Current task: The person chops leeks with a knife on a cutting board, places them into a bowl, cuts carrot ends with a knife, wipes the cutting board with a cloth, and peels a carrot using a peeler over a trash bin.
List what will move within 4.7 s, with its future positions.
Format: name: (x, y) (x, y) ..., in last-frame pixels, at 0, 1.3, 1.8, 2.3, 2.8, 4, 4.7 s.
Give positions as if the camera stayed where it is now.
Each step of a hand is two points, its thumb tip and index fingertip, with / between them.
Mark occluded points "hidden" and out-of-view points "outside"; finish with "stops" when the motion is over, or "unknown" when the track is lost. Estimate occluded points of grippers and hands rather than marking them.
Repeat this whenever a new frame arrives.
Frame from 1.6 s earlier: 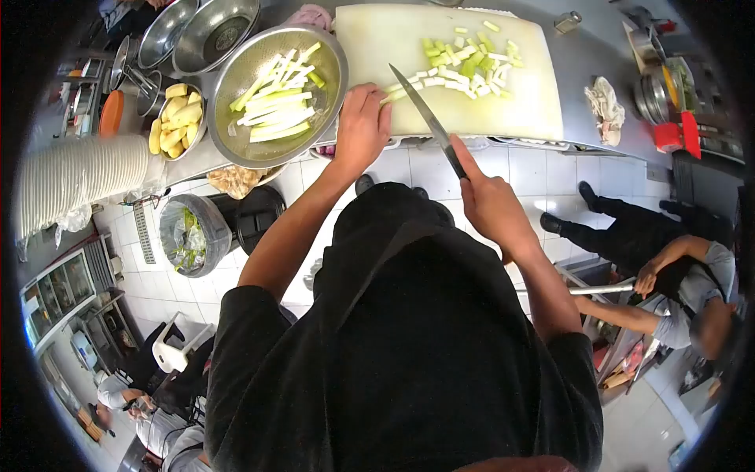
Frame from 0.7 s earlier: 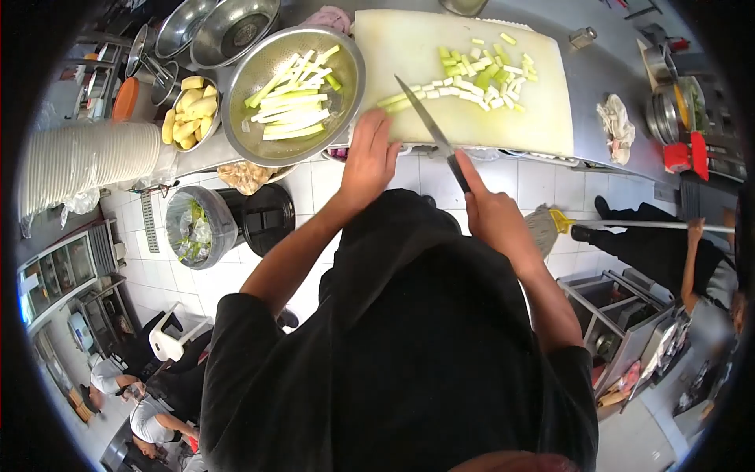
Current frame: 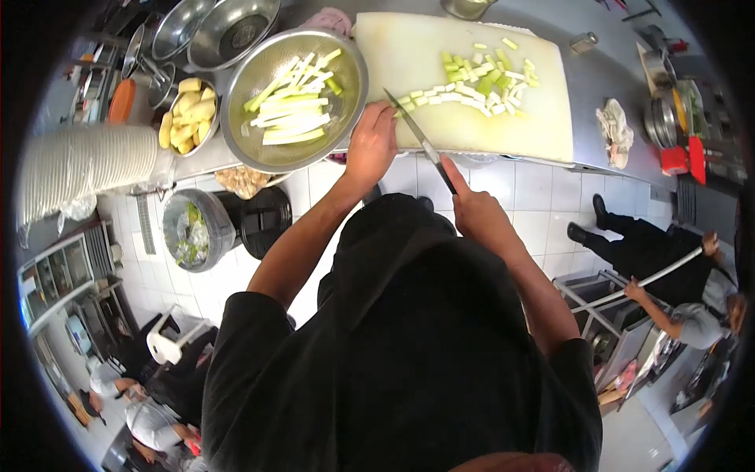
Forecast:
large knife with orange handle: (429, 151) (553, 116) stops
chopped leek pieces: (487, 83) (494, 73) (486, 58) outside outside outside outside
left hand: (392, 120)/(394, 110) (497, 61)/(483, 50) (484, 38)/(476, 42) outside outside (471, 65)/(451, 55) outside
right hand: (459, 204)/(449, 160) (477, 104)/(491, 47) (479, 65)/(477, 36) outside outside (458, 78)/(453, 66) outside

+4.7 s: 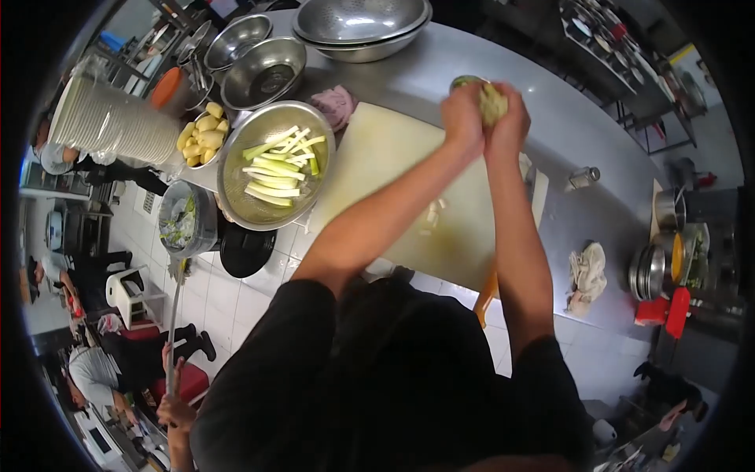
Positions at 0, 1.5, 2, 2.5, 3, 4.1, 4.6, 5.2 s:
metal colander of leek stalks: (276, 165) (276, 165) (276, 165) (276, 167) (270, 153) (453, 458) (463, 440) (488, 428)
left hand: (473, 80)/(485, 85) (430, 188)/(433, 183) (447, 96)/(445, 93) (237, 204)/(246, 202) (227, 205)/(234, 194) (441, 450)/(444, 445) (458, 433)/(459, 431) (477, 429)/(480, 427)
right hand: (505, 87)/(493, 82) (447, 206)/(450, 202) (508, 128)/(507, 132) (515, 295)/(517, 289) (418, 364)/(423, 359) outside outside outside

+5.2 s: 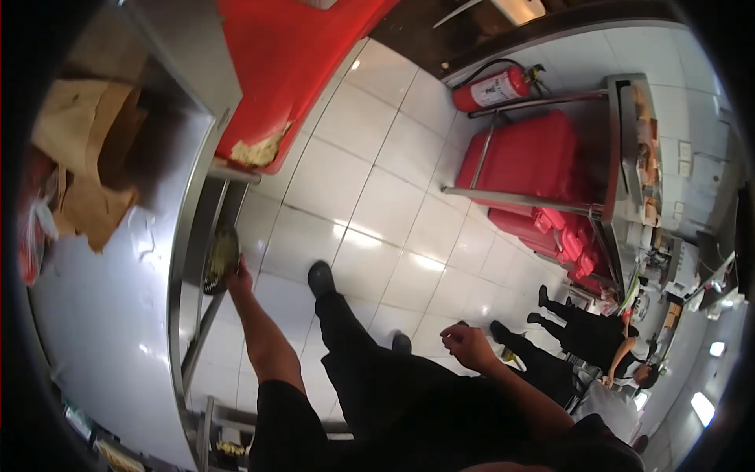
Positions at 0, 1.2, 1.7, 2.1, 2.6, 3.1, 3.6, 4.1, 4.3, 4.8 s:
metal colander of leek stalks: (221, 260) (200, 253) stops
long tapered carrot: hidden hidden hidden hidden hidden (622, 77) (608, 96) (630, 64) (618, 35) (598, 28)
left hand: (243, 261)/(235, 257) (321, 193)/(301, 190) outside outside (609, 30)/(606, 32) (610, 68)/(613, 74) (612, 106)/(608, 106) (626, 67)/(628, 69) (616, 37)/(617, 43) (626, 72)/(625, 77)
right hand: (445, 339)/(444, 335) (655, 51)/(652, 47) unknown

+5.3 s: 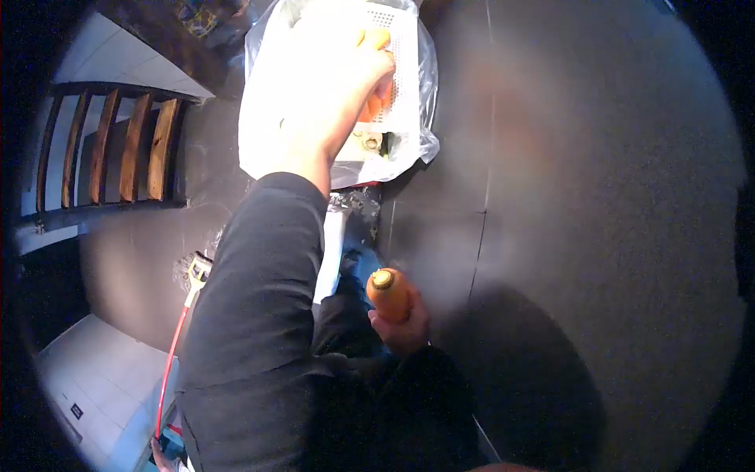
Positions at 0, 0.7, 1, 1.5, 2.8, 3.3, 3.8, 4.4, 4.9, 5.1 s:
long tapered carrot: (389, 295) (388, 299) (374, 316) (386, 425) (612, 383) (627, 354) (636, 333) (606, 329) (676, 267) (689, 246)
short thick carrot: (377, 94) (373, 95) (264, 203) (282, 415) (626, 367) (661, 332) (664, 291) (686, 260) (686, 228) (687, 216)
left hand: (369, 77)/(360, 58) (380, 122)/(372, 71) (243, 208)/(237, 162) (258, 421)/(271, 397) (631, 353)/(626, 350) (664, 316)/(658, 322) (667, 281)/(661, 281) (686, 252)/(681, 254) (686, 225)/(682, 220) (687, 215)/(683, 208)
right hand: (371, 312)/(393, 277) (371, 317)/(394, 283) (362, 326)/(381, 294) (382, 419)/(382, 398) (601, 373)/(609, 373) (522, 371)/(520, 374) (629, 328)/(632, 332) (604, 326)/(600, 334) (671, 265)/(670, 269) (685, 244)/(682, 248)

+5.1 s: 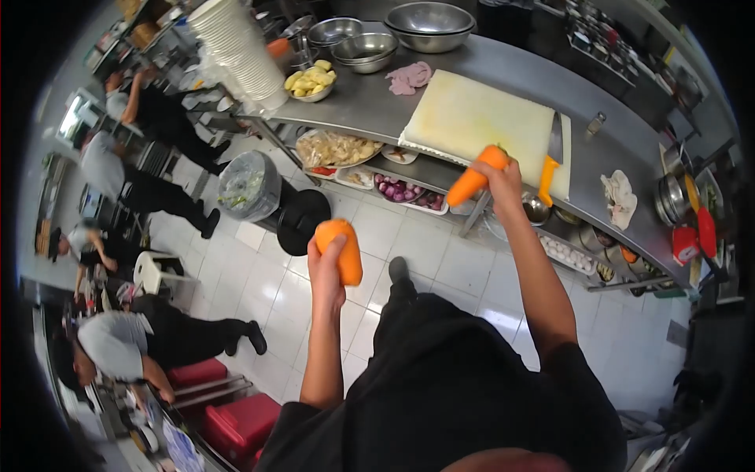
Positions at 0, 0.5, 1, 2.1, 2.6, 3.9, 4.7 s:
large knife with orange handle: (553, 156) (553, 156) (553, 149) (497, 136) (487, 129) stops
long tapered carrot: (478, 175) (454, 103) (455, 114) stops
short thick carrot: (340, 250) (368, 82) (365, 91) (365, 91) (376, 82) stops
left hand: (341, 236)/(330, 228) (372, 96)/(364, 78) (417, 101)/(414, 77) (402, 113)/(403, 84) (396, 94)/(400, 74) (470, 126)/(470, 119) (471, 117)/(467, 115)
right hand: (476, 160)/(494, 153) (463, 102)/(473, 114) (536, 173)/(554, 168) (493, 168)/(505, 164) (484, 157)/(496, 155) (479, 150)/(489, 155) (479, 150)/(491, 153)

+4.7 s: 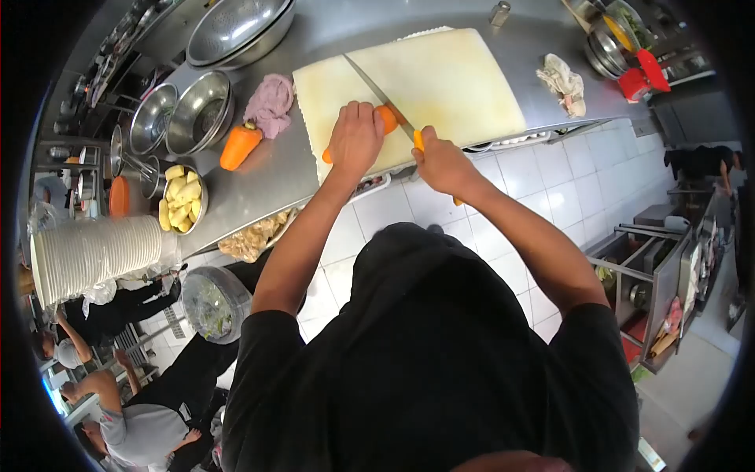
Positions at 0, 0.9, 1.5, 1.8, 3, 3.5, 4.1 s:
large knife with orange handle: (401, 118) (449, 86) (461, 83) (461, 83) (461, 83) (461, 83) (469, 92)
long tapered carrot: (363, 132) (364, 137) (345, 132) (335, 142) (349, 114) (284, 155) (248, 176)
cut carrot end: hidden (422, 93) (399, 64) (383, 46) hidden hidden hidden
left hand: (378, 113)/(370, 112) (381, 145)/(374, 118) (371, 152)/(366, 115) (353, 156)/(342, 122) (374, 127)/(372, 93) (297, 170)/(277, 139) (261, 180)/(245, 155)
right hand: (417, 152)/(429, 144) (455, 112)/(464, 98) (428, 93)/(414, 84) (384, 41)/(385, 28) (480, 157)/(480, 140) (495, 123)/(497, 104) (482, 112)/(484, 98)

